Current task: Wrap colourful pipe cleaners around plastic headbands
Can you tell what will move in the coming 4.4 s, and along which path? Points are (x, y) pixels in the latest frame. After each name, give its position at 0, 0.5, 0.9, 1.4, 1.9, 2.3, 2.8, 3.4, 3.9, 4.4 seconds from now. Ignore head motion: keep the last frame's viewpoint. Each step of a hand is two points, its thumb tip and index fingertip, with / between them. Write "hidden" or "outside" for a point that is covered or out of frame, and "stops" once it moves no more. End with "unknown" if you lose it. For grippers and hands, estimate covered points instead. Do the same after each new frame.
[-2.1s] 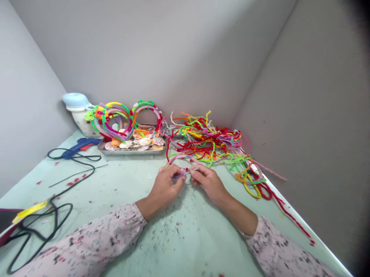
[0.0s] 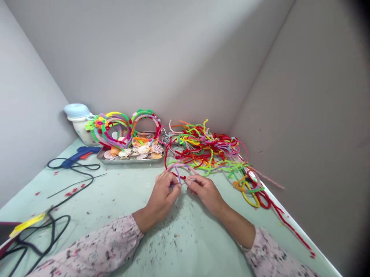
right hand: (187, 181)/(184, 182) (188, 180)/(185, 183) (187, 181)/(185, 184) (187, 181)/(186, 184) (190, 179)/(190, 176) (188, 182)/(189, 174) (189, 181)/(188, 169) (187, 183)/(185, 181) stops

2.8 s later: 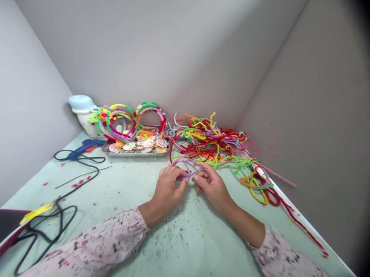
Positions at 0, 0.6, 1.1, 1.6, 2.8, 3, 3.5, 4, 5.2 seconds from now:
left hand: (187, 179)/(187, 179) (189, 180)/(189, 181) (189, 181)/(189, 181) (190, 181)/(188, 183) (187, 180)/(195, 177) stops
right hand: (195, 176)/(194, 164) (194, 178)/(190, 175) (194, 177)/(191, 177) (194, 178)/(192, 177) (194, 175)/(195, 176) stops

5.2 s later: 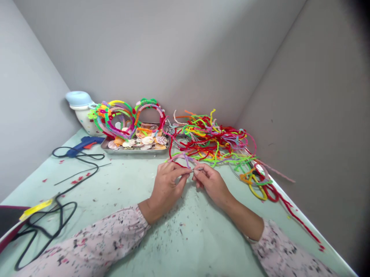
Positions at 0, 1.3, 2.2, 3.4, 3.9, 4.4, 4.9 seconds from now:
left hand: (188, 174)/(193, 172) (188, 175)/(189, 174) (188, 175)/(189, 176) (187, 175)/(188, 180) (188, 175)/(189, 180) (188, 174)/(189, 180) (186, 175)/(190, 176)

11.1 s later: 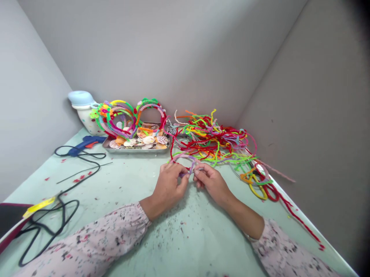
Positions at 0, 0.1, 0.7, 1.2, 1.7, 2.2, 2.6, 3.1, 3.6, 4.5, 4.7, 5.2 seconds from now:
headband wrapped with pink, green and purple pipe cleaners: (183, 165) (183, 165) (191, 164) (203, 184) (201, 185) (200, 185) (200, 185) (200, 180) (190, 170) (182, 169) stops
left hand: (188, 175)/(188, 176) (188, 176)/(188, 176) (176, 162)/(179, 160) (183, 172)/(188, 167) (180, 173)/(191, 160) (177, 173)/(182, 171) (178, 163)/(177, 149) (208, 211)/(207, 196) (192, 184)/(200, 179) (191, 178)/(191, 179) stops
right hand: (195, 171)/(194, 171) (195, 170)/(194, 171) (208, 163)/(208, 167) (215, 159)/(216, 168) (214, 159)/(214, 170) (212, 159)/(214, 170) (214, 158)/(213, 169) (216, 158)/(212, 171) (208, 163)/(207, 165) (196, 174)/(198, 173) stops

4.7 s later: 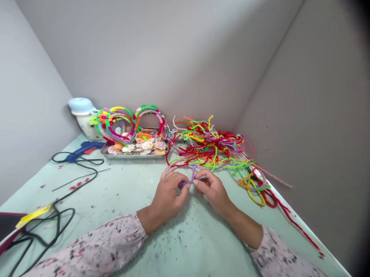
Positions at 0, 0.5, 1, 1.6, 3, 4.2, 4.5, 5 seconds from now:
right hand: (194, 181)/(197, 180) (194, 181)/(197, 179) (193, 183)/(196, 181) (195, 182)/(192, 176) (192, 186)/(189, 181) stops

